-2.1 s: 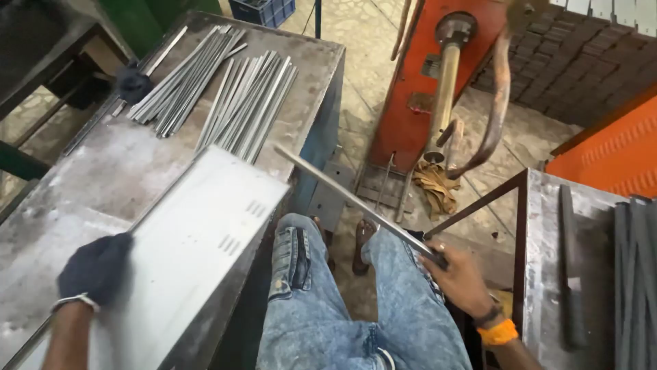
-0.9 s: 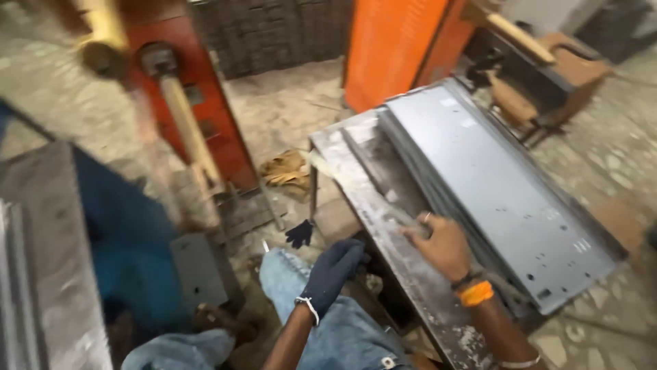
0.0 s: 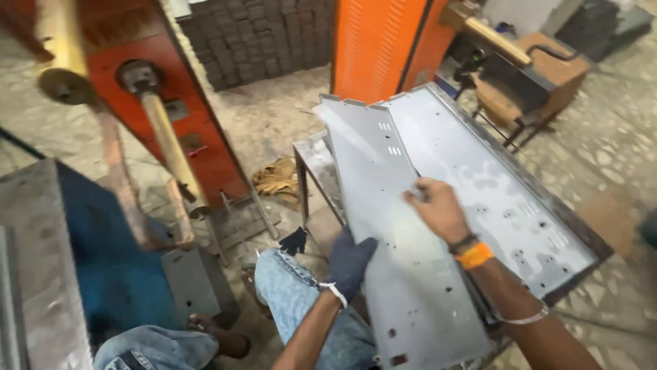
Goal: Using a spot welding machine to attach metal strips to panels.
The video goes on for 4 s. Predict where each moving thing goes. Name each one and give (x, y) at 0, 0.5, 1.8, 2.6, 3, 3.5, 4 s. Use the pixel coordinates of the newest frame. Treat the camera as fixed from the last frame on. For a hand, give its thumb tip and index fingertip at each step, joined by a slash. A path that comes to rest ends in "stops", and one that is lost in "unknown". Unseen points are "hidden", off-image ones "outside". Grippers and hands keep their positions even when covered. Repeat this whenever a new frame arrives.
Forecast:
grey louvered metal panel: (402, 236) (246, 248) (182, 257) (230, 220) (226, 221) (214, 231) (211, 241)
long metal guide bar: (395, 175) (269, 176) (140, 183) (191, 164) (187, 166) (161, 172) (160, 175)
thin metal strip: hidden hidden hidden (6, 320) (13, 339) (15, 366) hidden
left hand: (375, 239)/(369, 230) (171, 299)/(177, 273) outside outside outside outside unknown
right hand: (404, 195)/(414, 189) (291, 223)/(292, 196) (168, 173)/(175, 167) (195, 172)/(205, 162) (189, 172)/(197, 165) (173, 168)/(177, 162) (164, 164)/(178, 158)

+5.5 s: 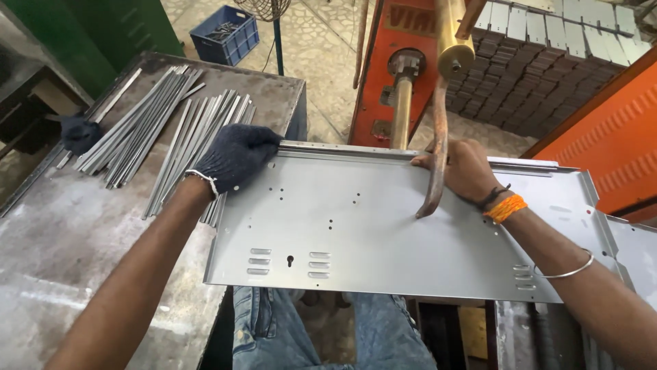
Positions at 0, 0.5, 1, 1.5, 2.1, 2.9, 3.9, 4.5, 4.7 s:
grey louvered metal panel: (406, 224) (408, 228) (406, 262) (415, 286) (482, 303) (554, 323) (386, 275) (342, 278) (338, 282)
long metal guide bar: (411, 155) (423, 159) (428, 185) (437, 210) (498, 223) (551, 235) (405, 198) (361, 191) (356, 196)
thin metal strip: (400, 161) (417, 165) (429, 193) (438, 217) (505, 233) (558, 245) (418, 210) (374, 201) (368, 206)
left hand: (274, 149)/(278, 143) (294, 152)/(293, 143) (282, 176)/(290, 159) (283, 200)/(285, 189) (352, 199)/(350, 194) (404, 187)/(403, 189) (266, 176)/(246, 154) (388, 204)/(369, 196) (386, 208)/(366, 199)
right hand: (416, 163)/(431, 160) (422, 166)/(433, 163) (444, 188)/(450, 188) (443, 215)/(454, 213) (502, 230)/(511, 225) (553, 239)/(572, 240) (478, 220)/(485, 216) (430, 207)/(447, 217) (434, 211)/(443, 213)

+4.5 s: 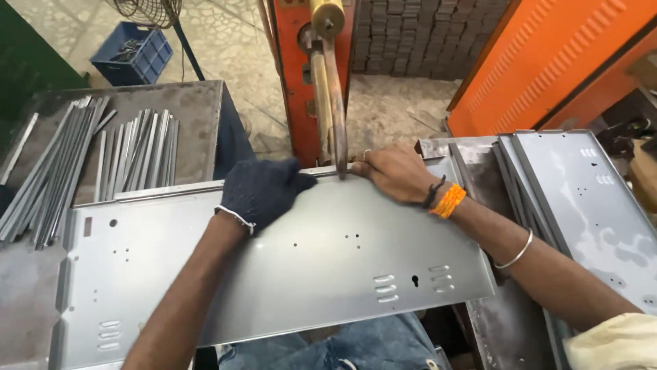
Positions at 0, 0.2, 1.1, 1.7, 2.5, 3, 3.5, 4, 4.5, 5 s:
grey louvered metal panel: (282, 262) (276, 268) (203, 264) (283, 336) (205, 357) outside (166, 333) stops
stained grey louvered metal panel: (587, 221) (587, 221) (587, 221) (587, 221) (587, 221) (587, 221) (587, 221) (587, 221) outside outside
long metal guide bar: (287, 177) (284, 183) (211, 197) (271, 265) (427, 246) (267, 271) (386, 265) (580, 277) (584, 238) (598, 228)
thin metal strip: (287, 182) (283, 188) (210, 198) (276, 276) (134, 351) outside (73, 363) hidden hidden hidden
left hand: (312, 181)/(295, 180) (312, 185)/(294, 183) (251, 195)/(225, 203) (316, 258)/(291, 256) (209, 278)/(202, 282) outside (371, 254)/(387, 263) (477, 254)/(477, 259) (494, 262)/(491, 268) (536, 270)/(531, 273)
right hand: (355, 171)/(375, 176) (359, 174)/(369, 173) (374, 171)/(364, 166) (363, 258)/(360, 227) (449, 257)/(452, 244) (324, 284)/(330, 270) (403, 283)/(408, 271) (560, 263)/(576, 265) (562, 243)/(582, 245) (579, 230)/(596, 239)

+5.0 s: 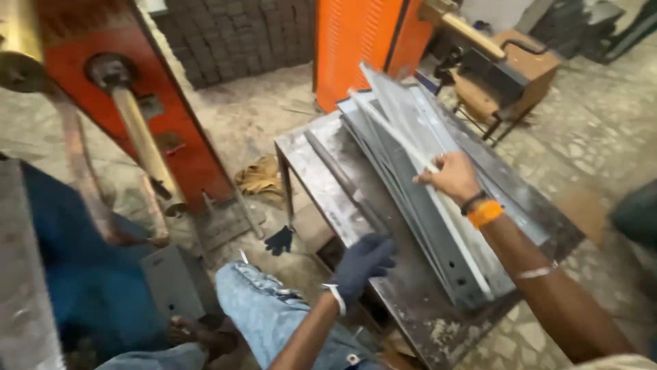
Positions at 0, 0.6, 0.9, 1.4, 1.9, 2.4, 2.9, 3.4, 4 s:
stained grey louvered metal panel: (447, 180) (308, 247) (203, 269) (144, 283) (160, 265) (163, 257) (158, 259) (72, 289) outside
long metal guide bar: (431, 170) (383, 158) (287, 165) (303, 181) (145, 203) (150, 172) (141, 180) (166, 169) (171, 165)
left hand: (392, 237)/(395, 236) (312, 251)/(310, 230) (179, 326)/(183, 293) (30, 347)/(11, 330) (8, 317)/outside outside outside outside outside
right hand: (420, 178)/(434, 179) (391, 173)/(393, 173) (282, 204)/(274, 185) (286, 178)/(293, 177) (147, 206)/(157, 183) (148, 175)/(164, 165) (159, 174)/(168, 167) (168, 173)/(167, 162) (182, 172)/(181, 158)

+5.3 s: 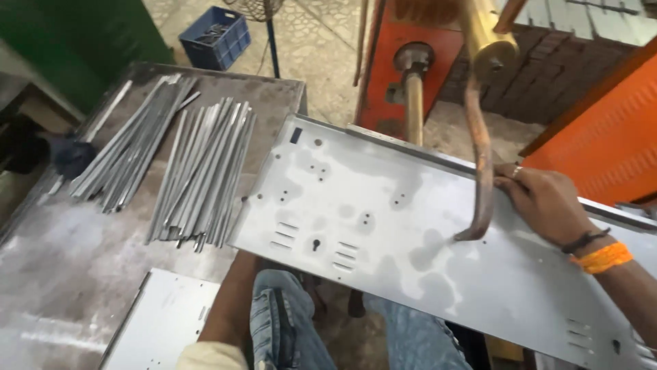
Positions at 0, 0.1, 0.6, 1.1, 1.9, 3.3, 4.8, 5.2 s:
stained grey louvered metal panel: (441, 231) (437, 230) (438, 230) (439, 232) (425, 243) (451, 248) (469, 309) (529, 340)
long metal guide bar: (493, 173) (485, 171) (486, 170) (484, 173) (463, 170) (461, 173) (510, 220) (554, 244)
thin metal strip: hidden hidden (242, 181) (246, 194) hidden (444, 176) (494, 224) (538, 247)
left hand: (252, 212)/(247, 210) (243, 216)/(237, 215) (232, 250)/(229, 249) (230, 261)/(231, 263) unknown
right hand: (500, 185)/(494, 173) (502, 184)/(498, 173) (505, 182)/(498, 168) (496, 183)/(490, 168) (478, 172)/(472, 167) (467, 178)/(456, 165) (515, 229)/(531, 224) (550, 251)/(586, 250)

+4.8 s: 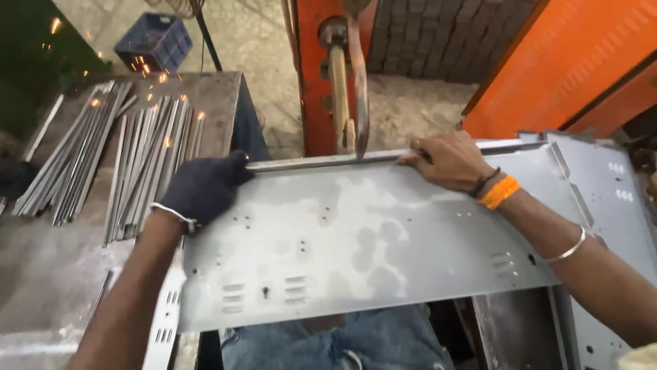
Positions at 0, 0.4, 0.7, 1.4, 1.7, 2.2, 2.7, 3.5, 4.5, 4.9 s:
stained grey louvered metal panel: (375, 236) (426, 251) (431, 246) (487, 251) (381, 238) (303, 248) (309, 256) (224, 270) (241, 335) outside
long metal guide bar: (395, 155) (434, 169) (440, 166) (492, 173) (392, 161) (310, 168) (313, 173) (234, 191) (344, 249) (301, 239)
thin metal strip: (388, 162) (425, 175) (432, 172) (484, 179) (387, 166) (310, 173) (312, 179) (233, 197) (173, 311) outside
left hand: (244, 181)/(245, 166) (286, 188)/(292, 175) (303, 170)/(301, 161) (342, 156)/(346, 135) (264, 184)/(254, 171) (297, 183)/(287, 164) (339, 182)/(319, 179) (263, 197)/(244, 197) (219, 287)/(219, 276) outside/(28, 367)
right hand: (403, 163)/(420, 157) (439, 177)/(471, 172) (447, 178)/(470, 171) (499, 178)/(524, 174) (431, 169)/(438, 159) (398, 164)/(406, 163) (396, 171)/(399, 166) (402, 172)/(390, 167) (423, 243)/(425, 225) (382, 259)/(385, 252)

